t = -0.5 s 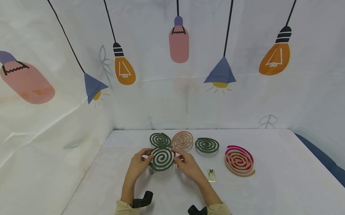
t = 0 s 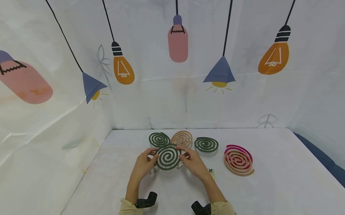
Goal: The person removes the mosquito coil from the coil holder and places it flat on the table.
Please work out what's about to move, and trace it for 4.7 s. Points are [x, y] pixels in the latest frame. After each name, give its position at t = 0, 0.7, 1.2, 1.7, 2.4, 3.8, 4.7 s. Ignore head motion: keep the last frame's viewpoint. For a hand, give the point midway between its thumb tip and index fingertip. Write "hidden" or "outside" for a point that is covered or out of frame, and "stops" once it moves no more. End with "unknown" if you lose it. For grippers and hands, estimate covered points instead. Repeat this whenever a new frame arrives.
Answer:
green mosquito coil: [168, 157] [175, 155] [181, 154] [187, 153] [195, 151] [209, 151] [217, 152]
left hand: [158, 154] [166, 154] [172, 152] [177, 152] [184, 151] [199, 151] [206, 153]
right hand: [178, 154] [185, 150] [192, 147] [197, 146] [205, 145] [220, 145] [227, 145]

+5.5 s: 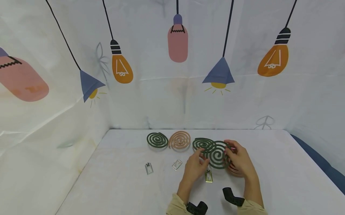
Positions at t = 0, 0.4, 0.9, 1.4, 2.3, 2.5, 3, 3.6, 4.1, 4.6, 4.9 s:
green mosquito coil: [218, 155] [221, 156] [223, 159] [226, 161] [232, 162] stops
left hand: [208, 157] [212, 159] [214, 161] [216, 163] [223, 167] stops
right hand: [228, 146] [230, 147] [231, 149] [234, 151] [238, 151] [239, 151] [237, 151] [234, 153] stops

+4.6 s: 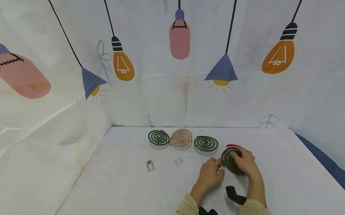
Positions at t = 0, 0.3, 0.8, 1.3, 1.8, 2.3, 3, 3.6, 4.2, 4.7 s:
left hand: [224, 167] [225, 167] [224, 167] [218, 160] [204, 151] [200, 150] [198, 149] [202, 150] stops
right hand: [237, 151] [237, 151] [236, 151] [234, 146] [226, 142] [221, 144] [219, 145] [217, 147] stops

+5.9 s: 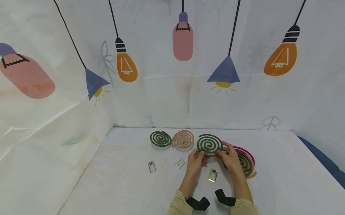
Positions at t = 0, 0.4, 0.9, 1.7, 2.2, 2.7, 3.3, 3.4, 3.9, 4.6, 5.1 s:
green mosquito coil: [210, 145] [211, 145] [211, 145] [213, 146] [216, 148] [218, 149] [220, 151] [220, 152] stops
left hand: [206, 153] [207, 153] [207, 153] [209, 154] [211, 155] [212, 155] [211, 153] [212, 153] stops
right hand: [222, 147] [223, 148] [224, 147] [227, 146] [231, 146] [233, 148] [235, 148] stops

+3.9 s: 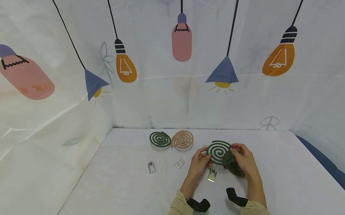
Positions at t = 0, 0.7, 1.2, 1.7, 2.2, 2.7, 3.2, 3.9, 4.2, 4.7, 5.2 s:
green mosquito coil: [220, 152] [221, 153] [221, 154] [224, 156] [226, 157] [226, 159] [228, 159] [229, 159] [231, 160] stops
left hand: [211, 154] [212, 154] [213, 155] [214, 156] [215, 158] [215, 159] [217, 159] [219, 161] [220, 162] stops
right hand: [234, 148] [235, 149] [236, 149] [237, 150] [237, 151] [238, 152] [238, 153] [241, 152] stops

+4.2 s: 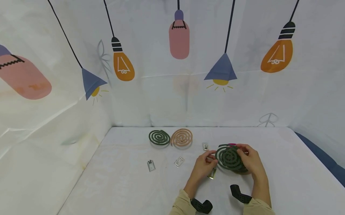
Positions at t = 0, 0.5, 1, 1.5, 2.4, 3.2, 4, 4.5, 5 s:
left hand: [219, 159] [220, 159] [221, 160] [222, 161] [224, 163] [224, 163] [225, 164] [221, 159] [206, 148]
right hand: [240, 149] [241, 149] [242, 150] [242, 150] [243, 154] [243, 154] [243, 153] [243, 148] [237, 143]

